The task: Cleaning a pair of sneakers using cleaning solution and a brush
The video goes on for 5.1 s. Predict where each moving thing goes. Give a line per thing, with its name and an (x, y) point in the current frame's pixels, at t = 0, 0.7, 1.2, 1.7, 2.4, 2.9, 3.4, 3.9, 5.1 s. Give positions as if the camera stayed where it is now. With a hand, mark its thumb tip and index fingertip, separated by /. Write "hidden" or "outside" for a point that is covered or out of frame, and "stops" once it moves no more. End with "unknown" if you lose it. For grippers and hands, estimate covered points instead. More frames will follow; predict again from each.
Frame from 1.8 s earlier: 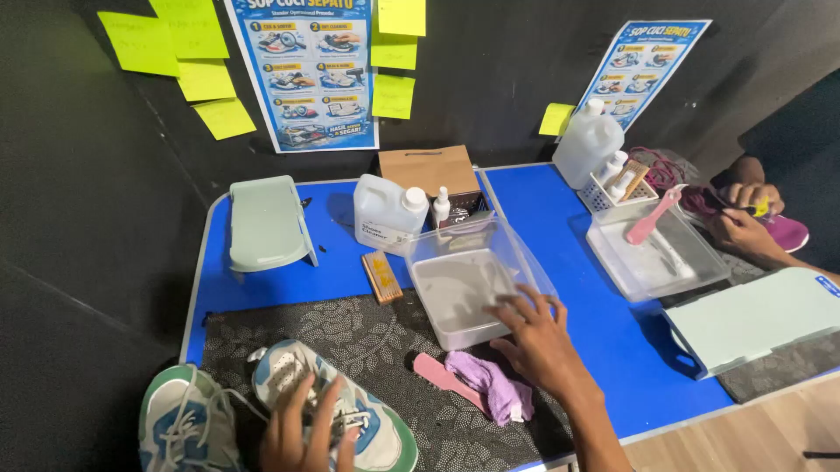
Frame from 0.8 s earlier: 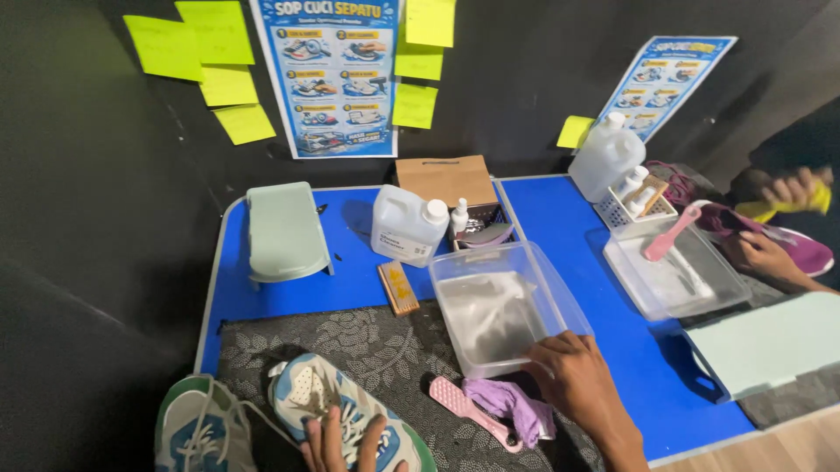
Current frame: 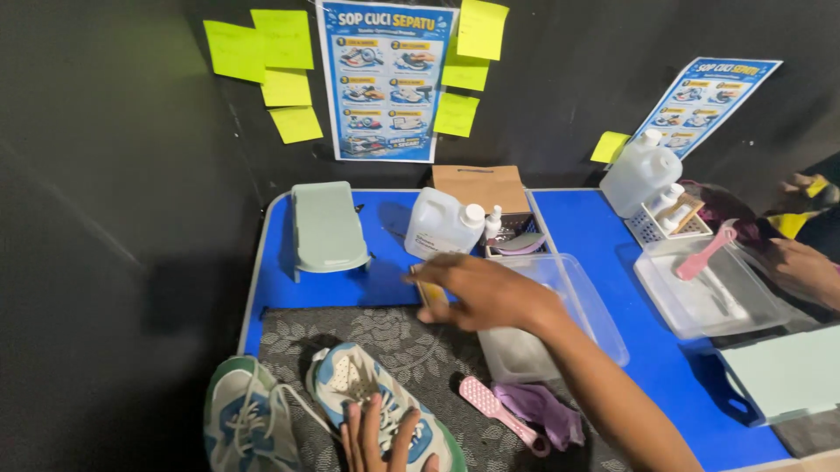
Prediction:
pale green plastic shoe stand: (328, 227) (295, 242) (309, 247) stops
shoe cleaner jug: (442, 226) (442, 226) (439, 232) (430, 230) (384, 232) stops
black basket with spray bottle and supplies: (513, 236) (513, 236) (513, 236) (513, 236) (513, 236) (515, 246) (447, 252) (449, 249) (456, 258)
right hand: (423, 318)/(405, 274) (295, 297)/(275, 262) (404, 233)/(414, 182) (412, 228)/(431, 206) (418, 170)/(414, 157) (538, 235)/(539, 241) (473, 237)/(483, 242) (472, 237)/(476, 240) (439, 210)/(430, 202)

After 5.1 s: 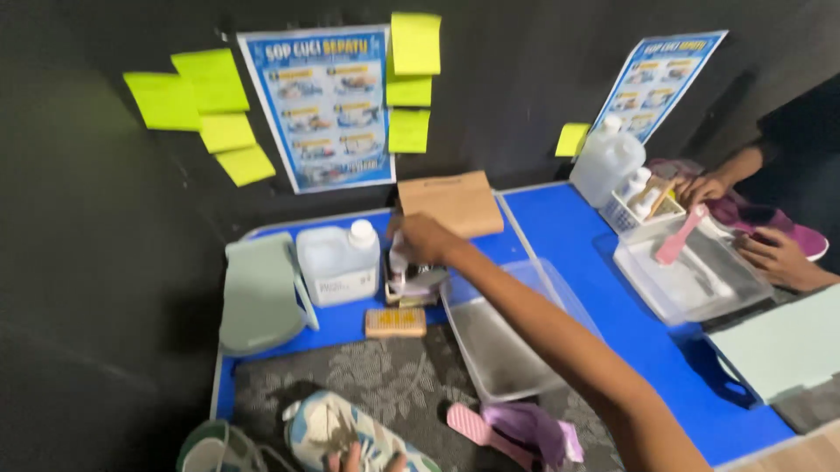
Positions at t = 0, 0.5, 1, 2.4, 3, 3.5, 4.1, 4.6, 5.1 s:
brown paper bag: (451, 203) (451, 203) (451, 203) (420, 205) (401, 207) stops
pink brush: (487, 434) (487, 434) (487, 434) (487, 434) (487, 434) (487, 434) (487, 434) (485, 417) (482, 421)
purple cloth: (535, 430) (535, 430) (535, 430) (535, 430) (535, 430) (535, 430) (535, 430) (521, 413) (516, 425)
white, blue and green sneaker: (354, 439) (358, 440) (361, 440) (368, 434) (371, 444) (378, 447) (411, 431) stops
white, blue and green sneaker: (220, 451) (220, 451) (220, 451) (220, 451) (220, 451) (220, 451) (220, 451) (220, 451) outside
right hand: (403, 225)/(392, 218) (409, 258)/(404, 222) (416, 273)/(409, 281) (461, 211)/(462, 209) (404, 309)/(390, 289) outside/(400, 411) outside/(442, 426) (512, 438)/(517, 400) outside/(517, 402)

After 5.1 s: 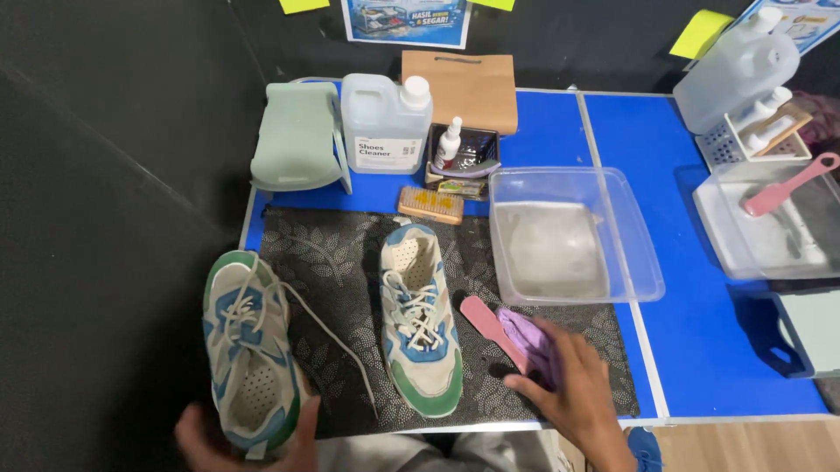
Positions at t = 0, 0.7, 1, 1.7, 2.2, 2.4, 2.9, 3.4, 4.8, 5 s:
pink brush: (493, 332) (464, 280) (449, 268) (448, 256) stops
purple cloth: (529, 344) (483, 302) (466, 279) (476, 273) stops
white, blue and green sneaker: (252, 351) (267, 311) stops
left hand: (314, 399)/(197, 410) (293, 351)/(252, 350) (370, 384)/(373, 385) (411, 303)/(411, 295) (406, 292)/(401, 294) (388, 285)/(394, 276) (424, 291)/(406, 283) (366, 286)/(352, 302) (434, 310)/(430, 290) (429, 304)/(420, 297)
right hand: (505, 383)/(536, 322) (469, 327)/(486, 289) (461, 322)/(466, 281) (441, 300)/(452, 298) (466, 310)/(459, 325) (453, 310)/(453, 322) (431, 310)/(451, 330) (455, 301)/(449, 320) (437, 300)/(432, 315) (440, 301)/(431, 312)

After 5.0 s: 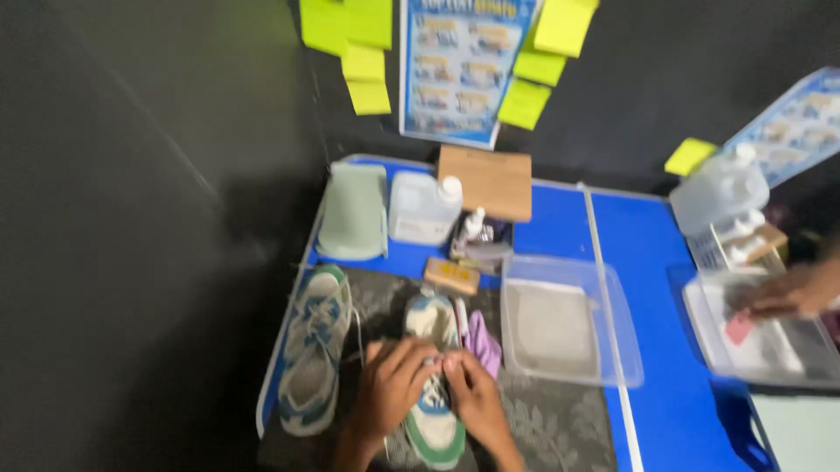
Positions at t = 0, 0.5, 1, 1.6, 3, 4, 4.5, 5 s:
white, blue and green sneaker: (434, 380) (428, 366) (428, 371) (431, 337) (432, 347) stops
left hand: (440, 360)/(434, 353) (433, 356)/(428, 357) (417, 329)/(419, 331) (406, 282)/(405, 267) (390, 294)/(389, 288) (412, 318)/(411, 324) (347, 293)/(345, 300) (423, 318)/(422, 324)
right hand: (449, 358)/(440, 366) (449, 354)/(443, 362) (443, 332)/(441, 343) (431, 300)/(432, 315) (440, 313)/(434, 308) (482, 301)/(475, 304) (479, 309)/(483, 319) (449, 318)/(432, 312)

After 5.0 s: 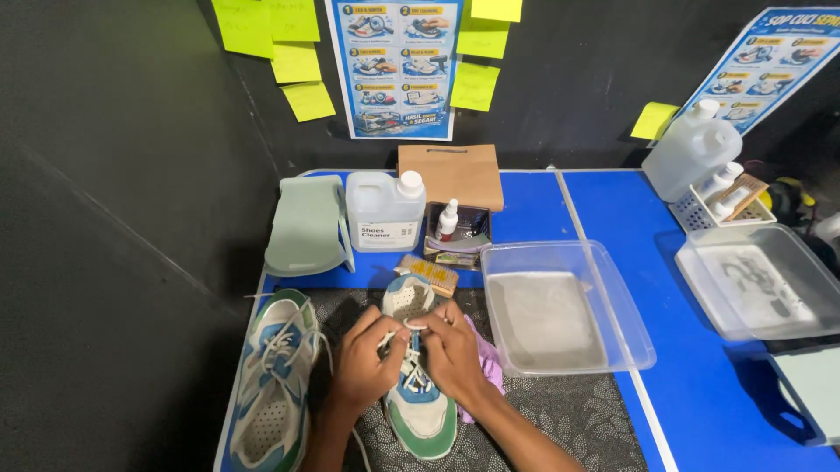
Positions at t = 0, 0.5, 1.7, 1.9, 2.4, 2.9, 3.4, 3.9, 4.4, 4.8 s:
left hand: (400, 333)/(399, 341) (349, 327)/(358, 312) (376, 341)/(390, 346) (376, 339)/(391, 345) (365, 338)/(384, 346) (362, 336)/(380, 343) (365, 337)/(384, 346) stops
right hand: (431, 329)/(410, 326) (437, 315)/(425, 320) (402, 356)/(401, 340) (404, 354)/(404, 350) (425, 323)/(445, 349) (478, 298)/(455, 316) (446, 316)/(458, 278) (431, 330)/(423, 338) (401, 355)/(405, 313) (427, 329)/(422, 338)

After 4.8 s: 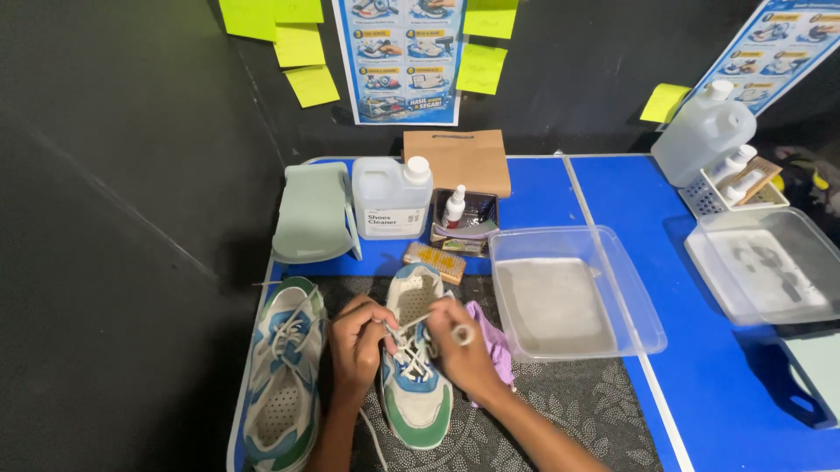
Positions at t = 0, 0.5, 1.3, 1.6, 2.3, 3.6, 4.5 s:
left hand: (378, 324)/(395, 335) (414, 341)/(398, 337) (385, 341)/(376, 331) (383, 313)/(372, 321) (376, 311)/(366, 329) (368, 296)/(374, 301) (376, 296)/(369, 286)
right hand: (434, 315)/(429, 324) (431, 314)/(448, 292) (504, 366)/(496, 335) (487, 368)/(476, 348) (451, 428)/(443, 388) outside (431, 351)/(424, 337)

